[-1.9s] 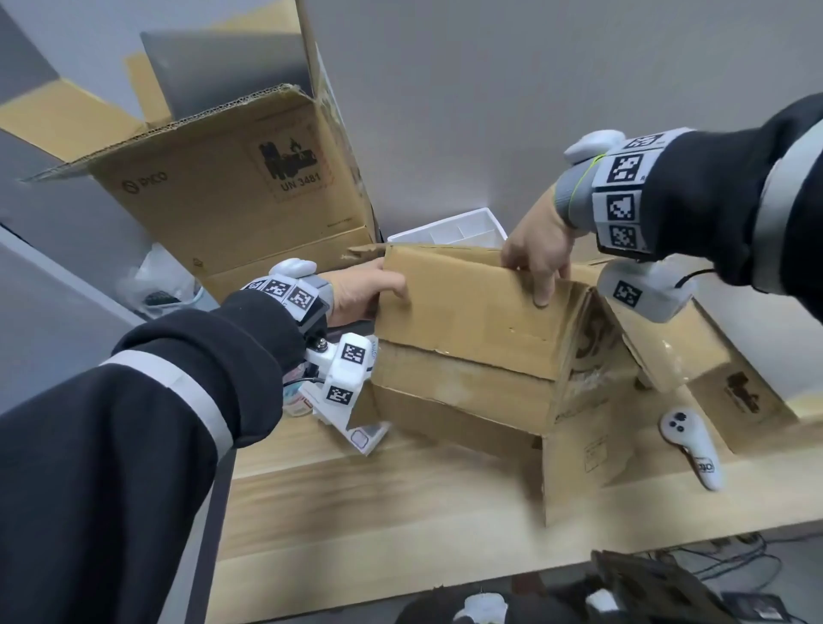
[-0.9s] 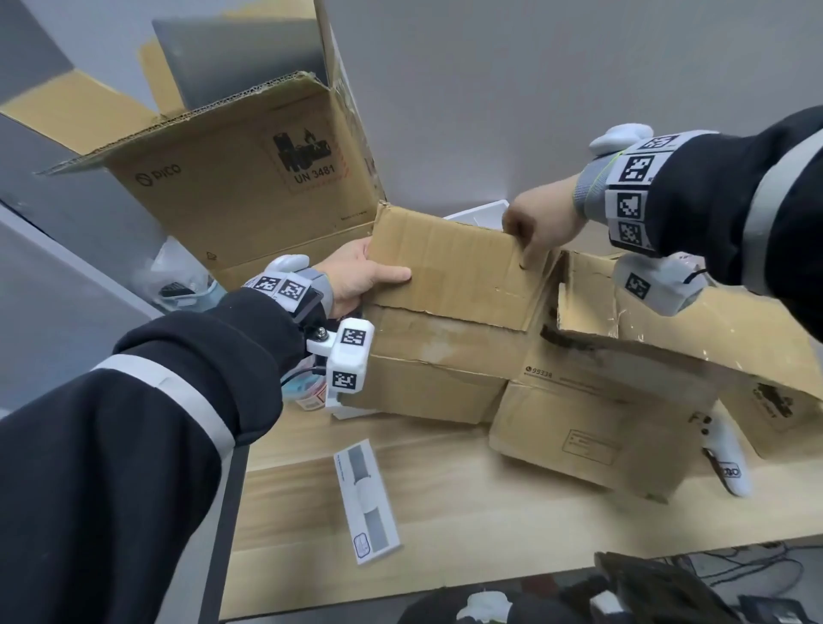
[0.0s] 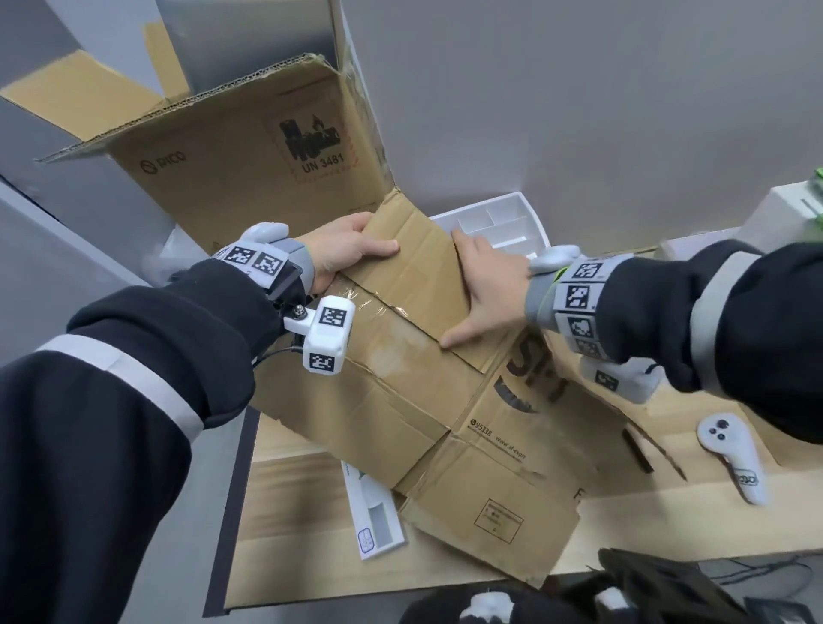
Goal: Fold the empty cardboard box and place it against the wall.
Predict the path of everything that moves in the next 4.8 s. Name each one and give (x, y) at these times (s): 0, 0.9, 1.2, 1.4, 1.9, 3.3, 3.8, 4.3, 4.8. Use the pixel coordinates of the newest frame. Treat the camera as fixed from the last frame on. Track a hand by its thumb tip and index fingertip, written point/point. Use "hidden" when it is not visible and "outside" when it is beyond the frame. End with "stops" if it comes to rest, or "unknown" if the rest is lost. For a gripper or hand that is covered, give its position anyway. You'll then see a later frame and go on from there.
brown SF Express cardboard box: (450, 392) (454, 384) (460, 384) (471, 365) (465, 390) (501, 402) (517, 402) (526, 414) (534, 415)
left hand: (399, 247)/(401, 232) (411, 285)/(426, 247) (379, 292)/(407, 265) (372, 292)/(411, 264) (402, 289)/(462, 251) (470, 297)/(532, 286) (516, 343)/(605, 278) (531, 323)/(575, 274) (532, 312)/(580, 273)
right hand: (442, 346)/(456, 238) (467, 335)/(471, 242) (502, 330)/(480, 281) (545, 283)/(549, 284) (570, 361)/(571, 370) (572, 380)/(566, 317) (564, 354)/(580, 302) (592, 345)/(587, 287) (592, 317)/(599, 211)

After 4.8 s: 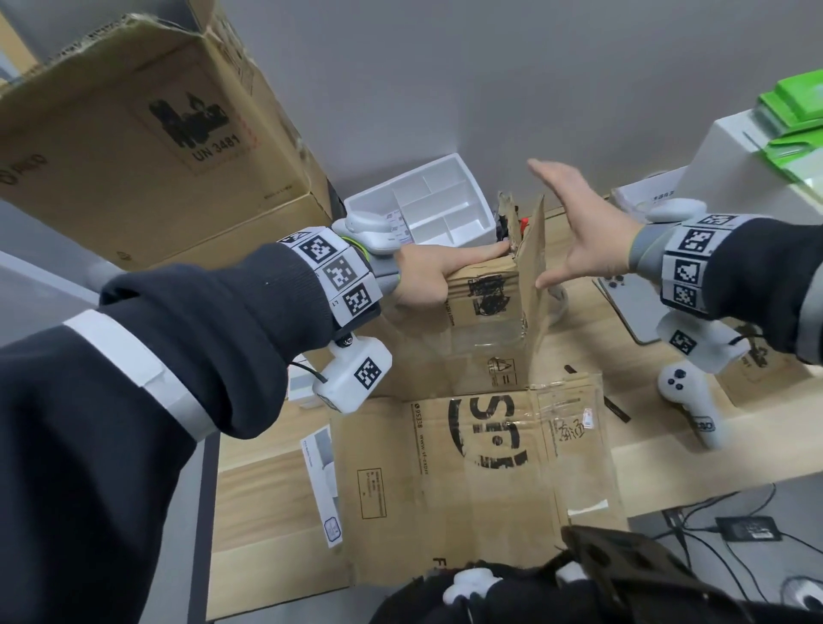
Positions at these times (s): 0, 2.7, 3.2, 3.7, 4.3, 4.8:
brown SF Express cardboard box: (473, 405) hidden hidden (466, 448) stops
slim white product box: (323, 486) (323, 486) (324, 470) (303, 397) (340, 325) (343, 321)
left hand: (458, 296)/(511, 244) (350, 442)/(337, 442) (351, 465)/(322, 458) (324, 425)/(297, 393) (336, 349)/(340, 314) (333, 341)/(340, 314)

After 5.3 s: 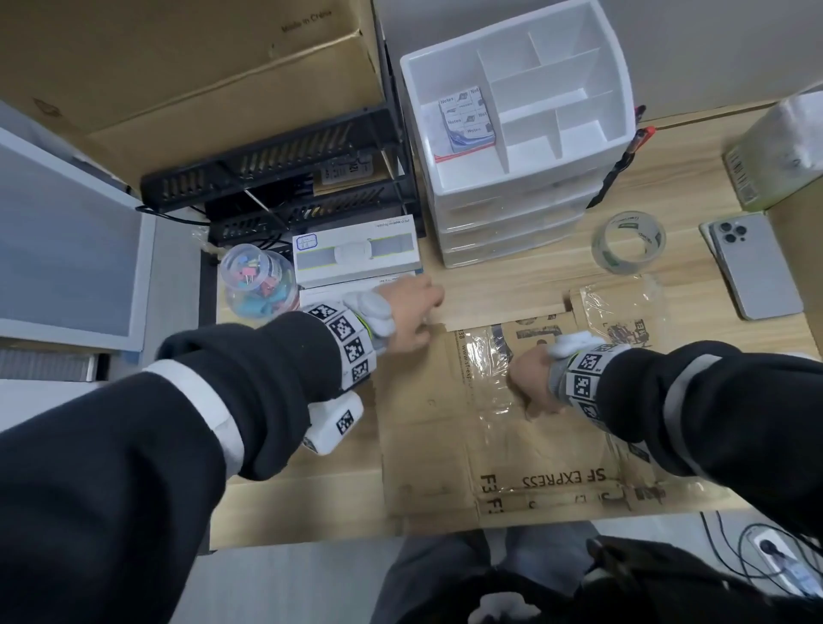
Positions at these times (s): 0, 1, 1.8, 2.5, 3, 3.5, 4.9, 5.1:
brown SF Express cardboard box: (521, 422) (529, 432) (499, 384) (500, 432) (469, 428) (350, 455) outside outside
left hand: (425, 326)/(429, 300) (483, 404)/(484, 366) (444, 377)/(455, 334) (417, 431)/(429, 385) (422, 367)/(416, 385) (294, 392)/(307, 398) outside outside
right hand: (530, 411)/(538, 408) (549, 423)/(563, 426) (656, 286)/(640, 332) (690, 372)/(663, 362) (631, 323)/(615, 296) (496, 372)/(457, 310) outside outside

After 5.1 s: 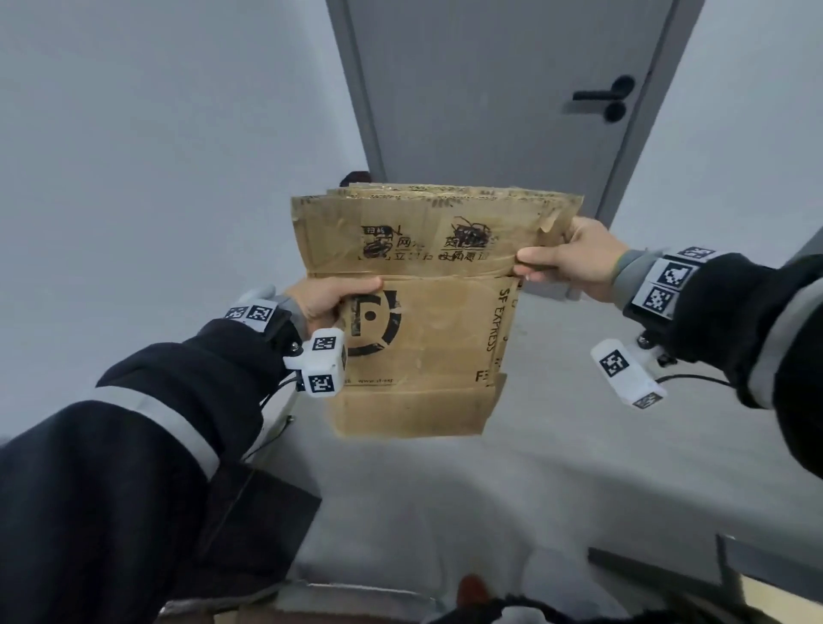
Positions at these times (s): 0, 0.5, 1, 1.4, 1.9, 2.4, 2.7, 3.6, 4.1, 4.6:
brown SF Express cardboard box: (427, 309) (353, 247) (291, 243) (264, 268) (284, 311) (290, 329) (286, 329) (291, 335) (289, 332) (299, 331)
left hand: (384, 288)/(386, 292) (297, 261)/(292, 257) (253, 275)/(246, 273) (242, 304)/(238, 303) (272, 342)/(268, 339) (280, 359)/(276, 362) (270, 351)/(266, 363) (279, 356)/(287, 360) (292, 350)/(287, 357) (277, 352)/(279, 348)
right hand: (523, 257)/(521, 247) (396, 206)/(389, 195) (320, 217)/(316, 214) (293, 251)/(292, 248) (303, 295)/(299, 292) (308, 315)/(305, 310) (303, 314)/(307, 301) (329, 325)/(324, 325) (289, 314)/(294, 319) (306, 302)/(315, 299)

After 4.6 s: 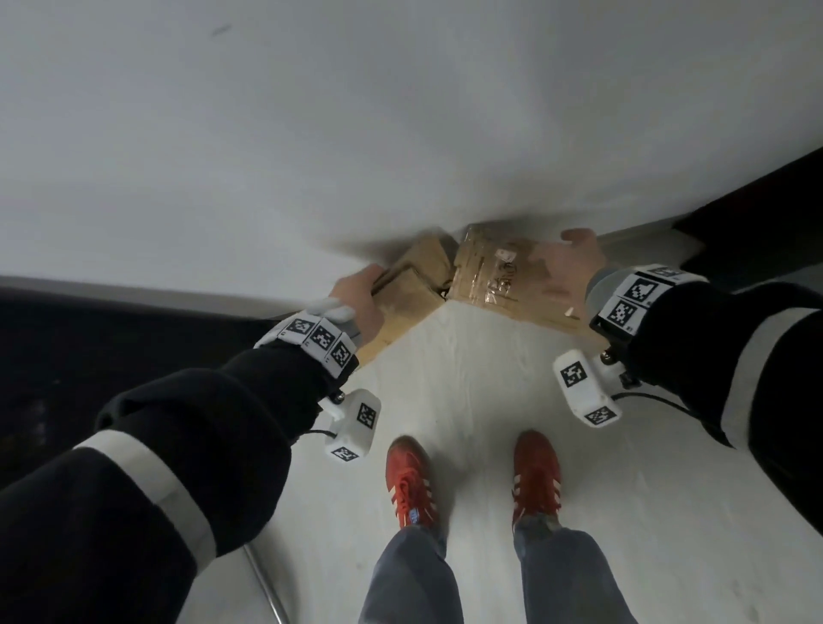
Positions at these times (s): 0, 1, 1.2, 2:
left hand: (371, 305)/(388, 286) (385, 271)/(405, 244) (376, 280)/(387, 250) (405, 311)/(397, 307)
right hand: (529, 252)/(556, 241) (547, 237)/(545, 237) (548, 230)/(545, 233) (545, 288)/(534, 275)

